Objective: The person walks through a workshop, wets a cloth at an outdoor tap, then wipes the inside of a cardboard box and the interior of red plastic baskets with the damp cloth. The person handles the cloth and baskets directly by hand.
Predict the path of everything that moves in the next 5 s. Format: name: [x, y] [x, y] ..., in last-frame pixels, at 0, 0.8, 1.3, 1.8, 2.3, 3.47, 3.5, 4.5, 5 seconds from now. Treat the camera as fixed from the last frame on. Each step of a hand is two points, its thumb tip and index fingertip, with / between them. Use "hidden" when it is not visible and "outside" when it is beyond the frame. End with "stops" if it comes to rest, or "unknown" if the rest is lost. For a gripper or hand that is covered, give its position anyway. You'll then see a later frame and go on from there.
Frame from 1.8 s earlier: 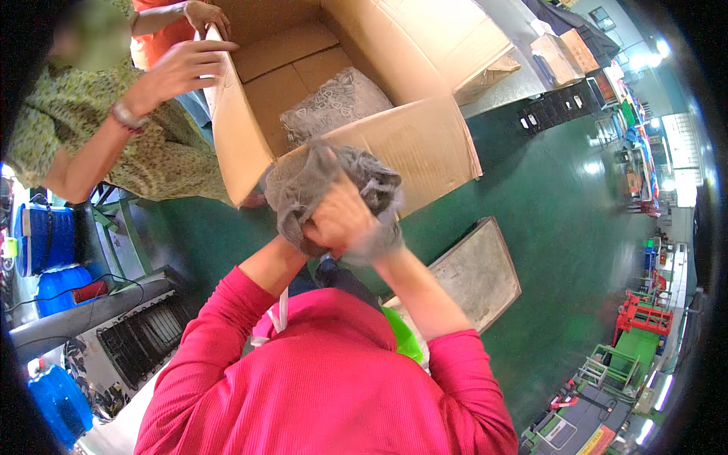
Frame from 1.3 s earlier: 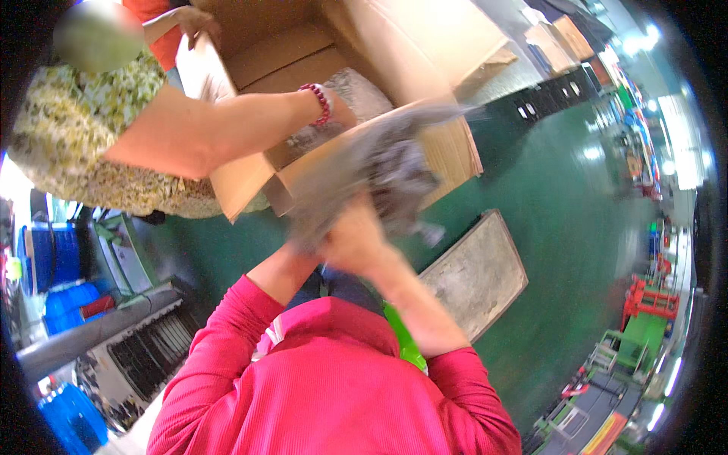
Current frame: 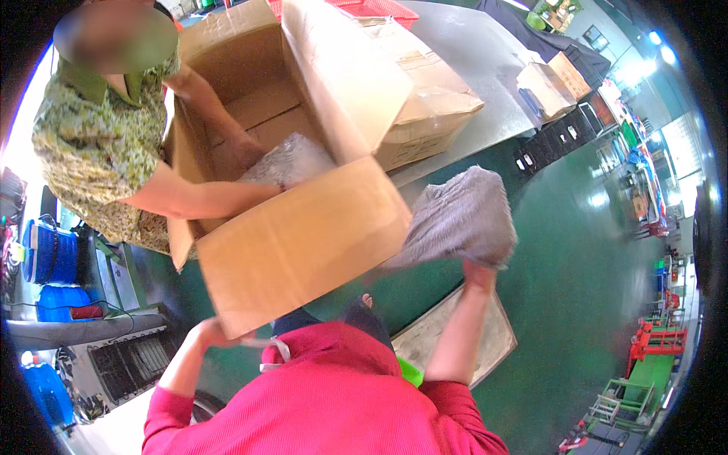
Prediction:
grey cloth: [461, 218] [447, 58] [278, 94] [300, 109] [252, 46] [368, 41] [367, 41] [591, 43] [585, 45]
large open cardboard box: [284, 159] [284, 159] [262, 139] [259, 163] [258, 154] [289, 184] [288, 184] [513, 90] [509, 67]
left hand: [250, 341]/[257, 332] [339, 1]/[279, 9] [238, 53]/[266, 46] [243, 79]/[245, 93] [294, 70]/[260, 58] [174, 297]/[174, 308] [177, 299]/[186, 300] outside outside
right hand: [479, 219]/[484, 196] [447, 53]/[445, 33] [272, 111]/[254, 90] [294, 133]/[270, 124] [236, 62]/[226, 49] [355, 48]/[347, 30] [356, 50]/[347, 30] [573, 60]/[571, 52] [578, 58]/[577, 54]

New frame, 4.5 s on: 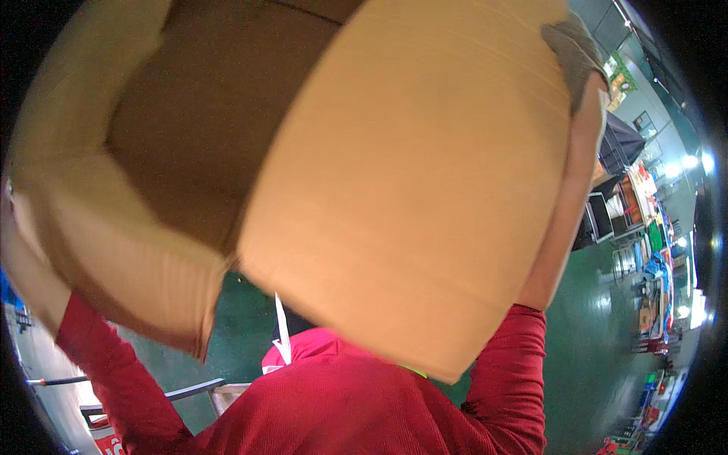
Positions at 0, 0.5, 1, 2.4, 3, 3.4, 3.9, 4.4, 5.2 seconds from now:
grey cloth: [573, 51] [594, 88] [537, 106] [456, 133] [478, 142] [424, 134] [473, 117] [588, 136] [494, 113]
large open cardboard box: [284, 148] [441, 106] [430, 120] [437, 115] [436, 131] [440, 124] [451, 120] [447, 150] [443, 162]
right hand: [530, 89]/[532, 76] [579, 110]/[579, 103] [523, 101]/[520, 96] [447, 147]/[436, 131] [477, 164]/[465, 150] [424, 168]/[401, 153] [471, 142]/[470, 143] [609, 129]/[595, 113] [494, 114]/[488, 106]

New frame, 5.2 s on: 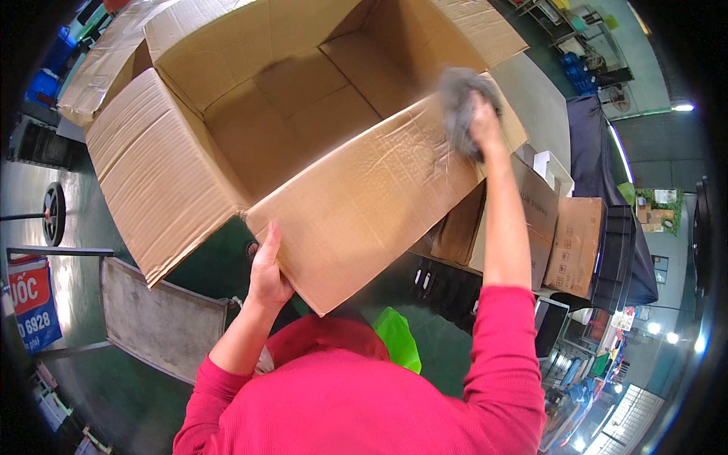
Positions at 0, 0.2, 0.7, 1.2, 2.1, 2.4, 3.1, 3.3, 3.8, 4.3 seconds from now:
grey cloth: [464, 105] [462, 100] [362, 113] [475, 119] [422, 77] [426, 40] outside [180, 91] [211, 13] outside
large open cardboard box: [301, 131] [307, 134] [289, 128] [314, 110] [286, 89] [226, 104] [291, 91] [288, 71] [246, 38] [241, 25]
left hand: [268, 224]/[294, 211] [255, 215]/[284, 200] [221, 226]/[286, 201] [238, 221]/[262, 205] [298, 181]/[323, 166] [257, 277]/[273, 246] [176, 152]/[196, 142] [154, 84]/[197, 66] [157, 47]/[196, 34] [176, 22]/[206, 14]
right hand: [461, 105]/[462, 92] [454, 103]/[452, 80] [326, 135]/[334, 106] [463, 107]/[476, 97] [443, 76]/[441, 48] [482, 3]/outside unknown

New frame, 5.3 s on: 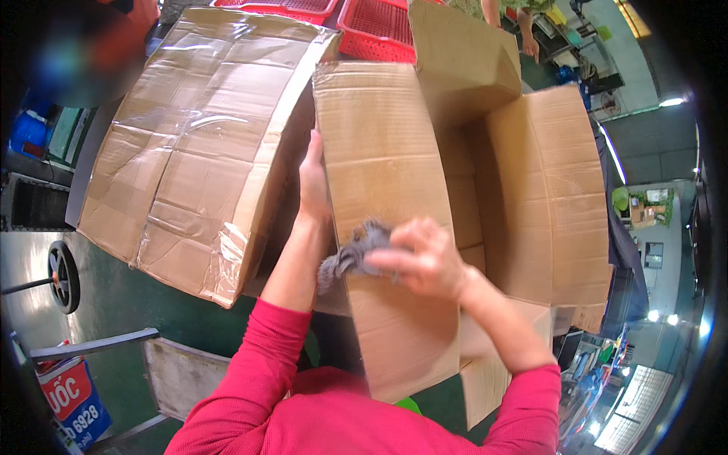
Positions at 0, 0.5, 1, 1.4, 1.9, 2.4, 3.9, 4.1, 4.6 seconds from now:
grey cloth: [362, 250] [393, 226] [369, 259] [338, 190] [405, 236] [325, 368] [377, 270] [397, 270] [453, 112]
large open cardboard box: [461, 210] [448, 243] [457, 272] [459, 270] [449, 277] [457, 292] [507, 339] [505, 277] [513, 244]
left hand: [310, 131]/[347, 121] [309, 105]/[336, 102] [316, 239]/[375, 223] [334, 227]/[383, 217] [328, 224]/[364, 220] [329, 198]/[357, 191] [398, 305]/[418, 275] [430, 306]/[449, 279] [479, 156]/[481, 149]
right hand: [392, 258]/[378, 259] [422, 257]/[411, 242] [388, 268]/[375, 249] [350, 191]/[341, 174] [424, 237]/[415, 218] [336, 392]/[328, 382] [544, 307]/[562, 244] [488, 266]/[524, 193] [535, 227]/[524, 180]

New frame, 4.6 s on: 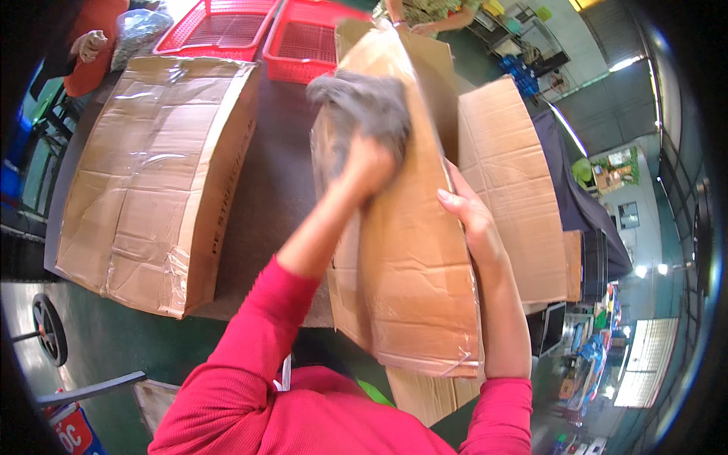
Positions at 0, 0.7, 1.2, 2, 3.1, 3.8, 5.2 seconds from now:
grey cloth: [364, 114] [266, 105] [57, 104] [129, 160] [125, 281] [40, 329] [73, 190]
large open cardboard box: [438, 222] [404, 191] [394, 203] [348, 167] stops
red plastic basket: [222, 30] [222, 30] [222, 30] [222, 30] outside [29, 205] [32, 234]
left hand: [396, 148]/[398, 143] [257, 70]/[271, 42] unknown
right hand: [446, 197]/[432, 158] [426, 180]/[424, 137] [465, 187]/[486, 136] [124, 163]/[145, 135] [110, 296]/[145, 285] [47, 357]/[27, 313] [72, 188]/[75, 178]

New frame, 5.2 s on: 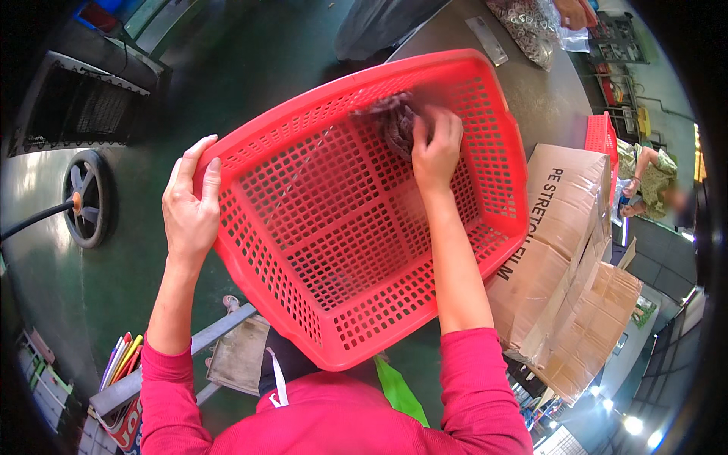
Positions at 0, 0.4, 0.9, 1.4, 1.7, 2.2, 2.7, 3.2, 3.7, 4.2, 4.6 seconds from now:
grey cloth: [400, 125] [264, 208] [418, 95] [472, 216] [435, 87] [374, 114] [277, 162] [282, 190] [429, 166] [414, 101] [355, 114]
red plastic basket: [362, 210] [375, 194] [371, 177] [381, 180] [384, 174] [357, 191] [346, 209] [347, 221] [342, 230] [348, 212] [347, 207]
left hand: [216, 157]/[212, 137] [214, 152]/[213, 137] [224, 147]/[225, 120] [235, 140]/[240, 111] [234, 140]/[240, 116] [233, 139]/[238, 115] [245, 129]/[246, 106] [247, 121]/[242, 106] [249, 125]/[242, 111] [248, 131]/[247, 112] [247, 135]/[247, 114]
right hand: [404, 123]/[416, 114] [292, 213]/[276, 197] [431, 98]/[431, 85] [468, 201]/[474, 192] [421, 99]/[430, 94] [386, 132]/[385, 121] [269, 205]/[262, 192] [272, 207]/[268, 200] [416, 182]/[414, 175] [425, 89]/[434, 82] [363, 112]/[372, 112]

